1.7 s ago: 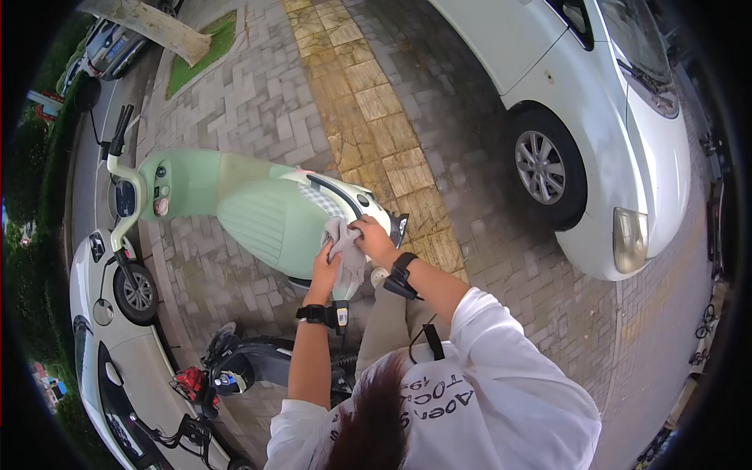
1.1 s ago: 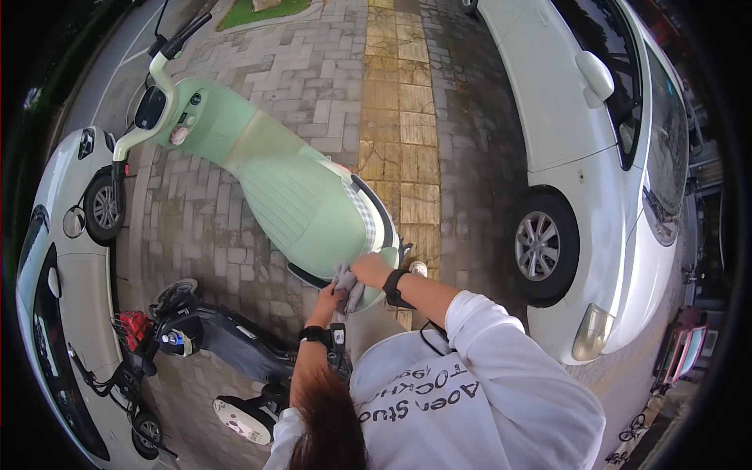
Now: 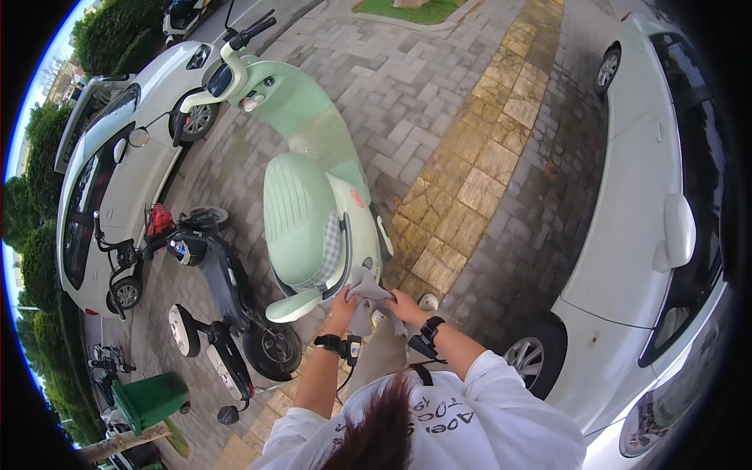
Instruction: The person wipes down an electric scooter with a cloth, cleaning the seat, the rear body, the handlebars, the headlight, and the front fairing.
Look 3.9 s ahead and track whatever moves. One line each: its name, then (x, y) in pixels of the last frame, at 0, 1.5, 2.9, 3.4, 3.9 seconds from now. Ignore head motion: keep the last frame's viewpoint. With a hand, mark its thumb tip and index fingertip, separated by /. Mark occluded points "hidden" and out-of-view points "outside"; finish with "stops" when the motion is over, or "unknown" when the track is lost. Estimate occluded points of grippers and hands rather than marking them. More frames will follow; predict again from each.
light gray cloth: (365, 296) (340, 267) (365, 301) (343, 301) (354, 297)
left hand: (357, 296)/(349, 285) (340, 282)/(330, 275) (372, 311)/(364, 306) (351, 301)/(340, 303) (359, 290)/(351, 291)
right hand: (385, 302)/(386, 295) (351, 267)/(344, 262) (380, 300)/(371, 310) (344, 290)/(333, 293) (360, 283)/(351, 284)

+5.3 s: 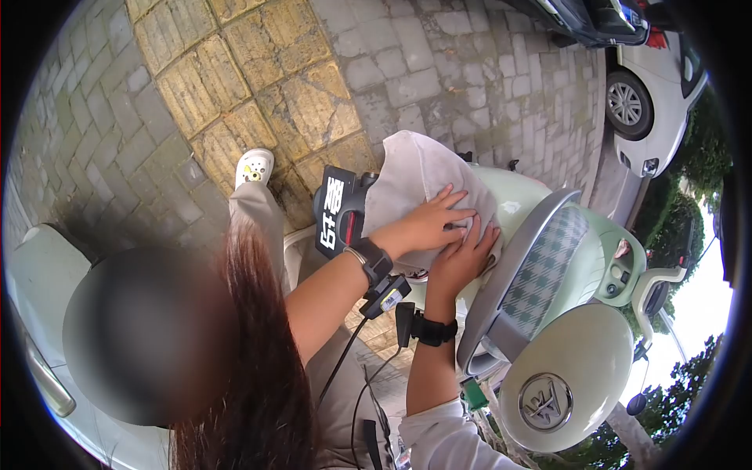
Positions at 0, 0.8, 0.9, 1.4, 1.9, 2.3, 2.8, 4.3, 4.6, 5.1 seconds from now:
light gray cloth: (425, 194) (356, 200) (352, 201) (336, 229) (317, 233) (333, 223) (334, 220) (347, 192) (342, 219) (391, 211)
left hand: (461, 234)/(474, 215) (363, 212)/(366, 187) (363, 211)/(366, 186) (345, 243)/(338, 214) (339, 233)/(333, 218) (320, 222)/(323, 215) (340, 248)/(330, 231) (357, 210)/(352, 193) (339, 242)/(336, 219) (352, 252)/(356, 225)
right hand: (463, 232)/(475, 219) (369, 211)/(373, 192) (366, 205)/(370, 186) (344, 243)/(345, 222) (329, 236)/(331, 227) (336, 213)/(338, 209) (323, 226)/(323, 204) (368, 207)/(366, 186) (352, 238)/(350, 224) (403, 241)/(399, 228)

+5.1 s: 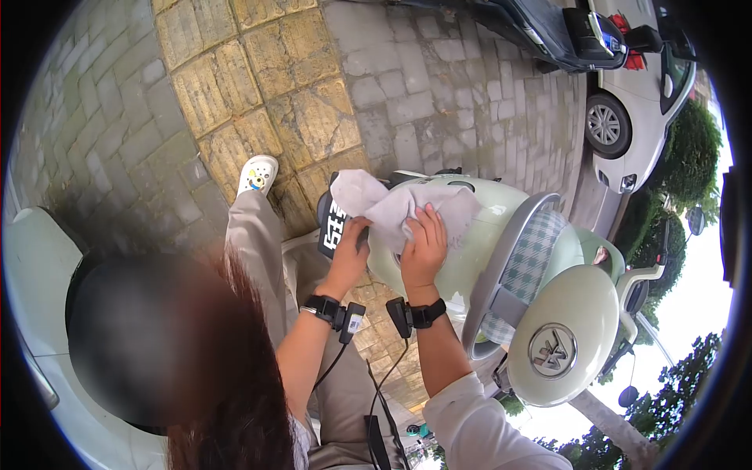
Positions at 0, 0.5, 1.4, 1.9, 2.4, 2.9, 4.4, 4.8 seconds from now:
light gray cloth: (402, 208) (418, 250) (402, 265) (433, 235) (401, 213) (431, 238) (593, 415) (563, 371)
left hand: (363, 246)/(368, 222) (400, 261)/(400, 239) (386, 279)/(387, 258) (438, 268)/(448, 238) (372, 234)/(374, 216) (423, 280)/(434, 260) (600, 388)/(609, 367) (562, 381)/(580, 367)
right hand: (413, 233)/(411, 221) (417, 281)/(417, 270) (406, 292)/(405, 283) (439, 283)/(450, 271) (399, 228)/(399, 216) (439, 284)/(444, 272) (578, 442)/(608, 432) (521, 388)/(558, 366)

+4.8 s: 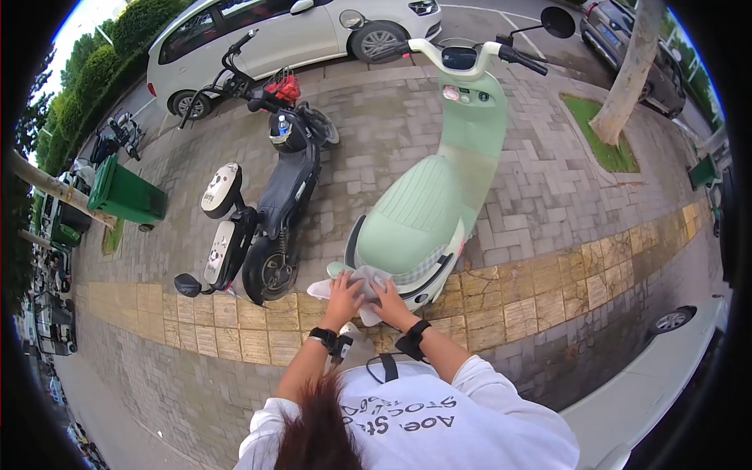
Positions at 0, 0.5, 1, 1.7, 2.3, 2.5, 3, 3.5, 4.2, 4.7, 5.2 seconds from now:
light gray cloth: (362, 288) (362, 282) (358, 276) (324, 241) (307, 129) (316, 109) (339, 18) (357, 21) (359, 23) (360, 17) (359, 14)
left hand: (357, 295)/(361, 278) (340, 297)/(354, 272) (331, 287)/(344, 267) (326, 231)/(336, 227) (302, 135)/(315, 126) (309, 116)/(317, 110) (324, 23)/(330, 10) (334, 22)/(342, 19) (357, 20)/(362, 22) (358, 18)/(362, 21) (354, 10)/(368, 16)
right hand: (374, 305)/(371, 282) (360, 303)/(371, 276) (343, 282)/(350, 271) (325, 241)/(335, 241) (302, 135)/(313, 121) (314, 113)/(322, 99) (339, 27)/(341, 11) (354, 32)/(348, 22) (362, 24)/(370, 22) (357, 15)/(363, 16) (350, 16)/(353, 14)

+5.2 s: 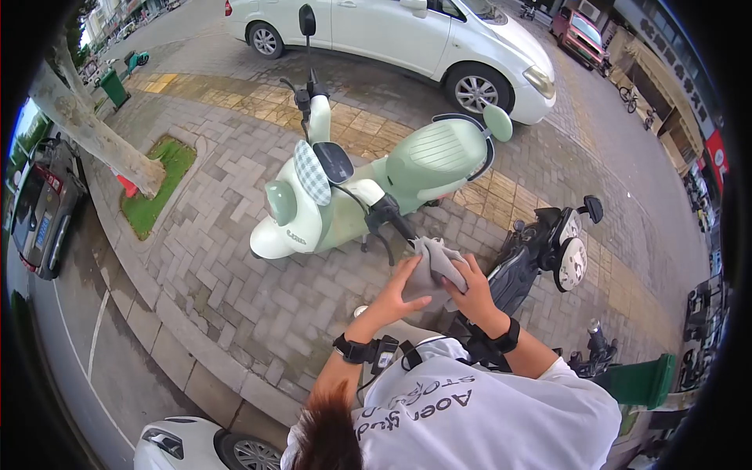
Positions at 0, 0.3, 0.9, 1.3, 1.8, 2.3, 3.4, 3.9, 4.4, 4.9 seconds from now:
light gray cloth: (432, 270) (430, 276) (363, 259) (366, 193) (376, 209) (399, 245) (380, 268) (309, 167) (289, 176) (295, 157)
left hand: (428, 301)/(418, 257) (417, 292)/(422, 270) (355, 253)/(368, 239) (347, 187)/(366, 163) (345, 224)/(365, 210) (349, 234)/(369, 228) (339, 245)/(351, 235) (295, 184)/(305, 167) (285, 178)/(294, 171) (291, 157)/(295, 149)
right hand: (447, 281)/(450, 263) (446, 283)/(449, 268) (378, 278)/(382, 254) (373, 198)/(384, 184) (361, 227)/(371, 212) (390, 252)/(409, 241) (391, 278)/(399, 264) (302, 177)/(306, 163) (296, 168)/(300, 159) (312, 148)/(315, 137)

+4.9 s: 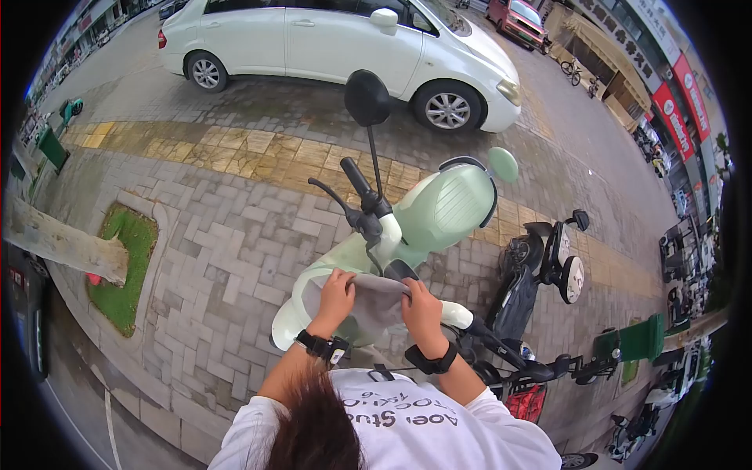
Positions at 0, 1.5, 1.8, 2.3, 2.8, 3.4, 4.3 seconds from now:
light gray cloth: (374, 303) (381, 310) (370, 296) (396, 331) (402, 284) (396, 284) (394, 278)
left hand: (358, 294)/(356, 281) (377, 308)/(371, 305) (358, 283)/(352, 275) (380, 323)/(384, 321) (392, 277)/(394, 269) (400, 288)/(397, 276) (404, 317)/(392, 307)
right hand: (403, 297)/(404, 284) (407, 331)/(406, 324) (382, 308)/(380, 296) (418, 341)/(417, 335) (427, 296)/(429, 285) (397, 298)/(394, 291) (406, 295)/(401, 302)

